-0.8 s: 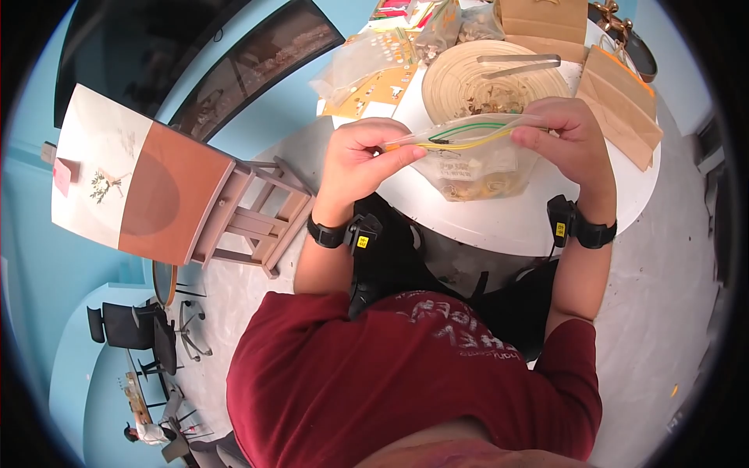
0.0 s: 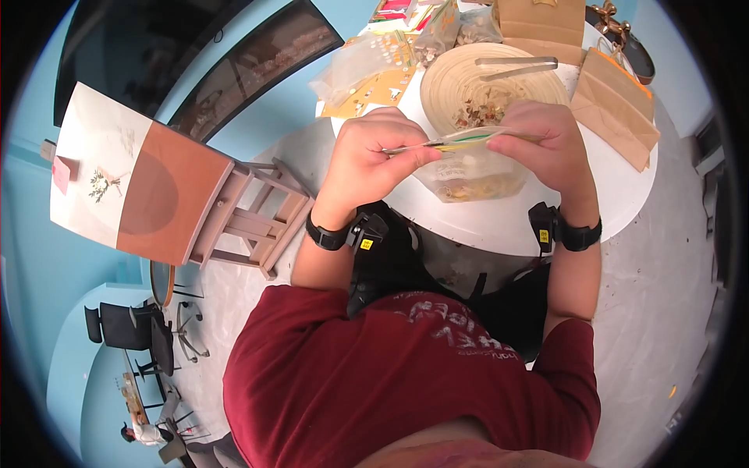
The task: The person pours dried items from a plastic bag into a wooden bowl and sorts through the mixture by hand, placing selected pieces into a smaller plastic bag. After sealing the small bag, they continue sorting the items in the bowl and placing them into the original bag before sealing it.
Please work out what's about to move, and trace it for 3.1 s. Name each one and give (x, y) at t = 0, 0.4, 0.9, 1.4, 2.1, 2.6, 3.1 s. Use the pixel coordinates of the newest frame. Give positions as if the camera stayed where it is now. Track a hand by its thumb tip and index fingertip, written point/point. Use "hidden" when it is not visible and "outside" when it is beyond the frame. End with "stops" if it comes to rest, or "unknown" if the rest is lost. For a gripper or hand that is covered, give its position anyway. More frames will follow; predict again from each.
clear zip bag with yellow-green seal: (470, 164) (473, 174) (477, 177) (481, 181) (480, 172) (479, 167) (481, 175)
left hand: (432, 159)/(428, 152) (450, 160)/(446, 144) (460, 154)/(461, 148) (463, 152)/(462, 149) (443, 153)/(436, 149) (422, 158)/(412, 157) (425, 168)/(400, 167)
right hand: (494, 146)/(499, 144) (481, 150)/(487, 146) (480, 152)/(488, 153) (482, 153)/(490, 153) (505, 145)/(515, 143) (520, 137)/(534, 140) (525, 156)/(539, 152)

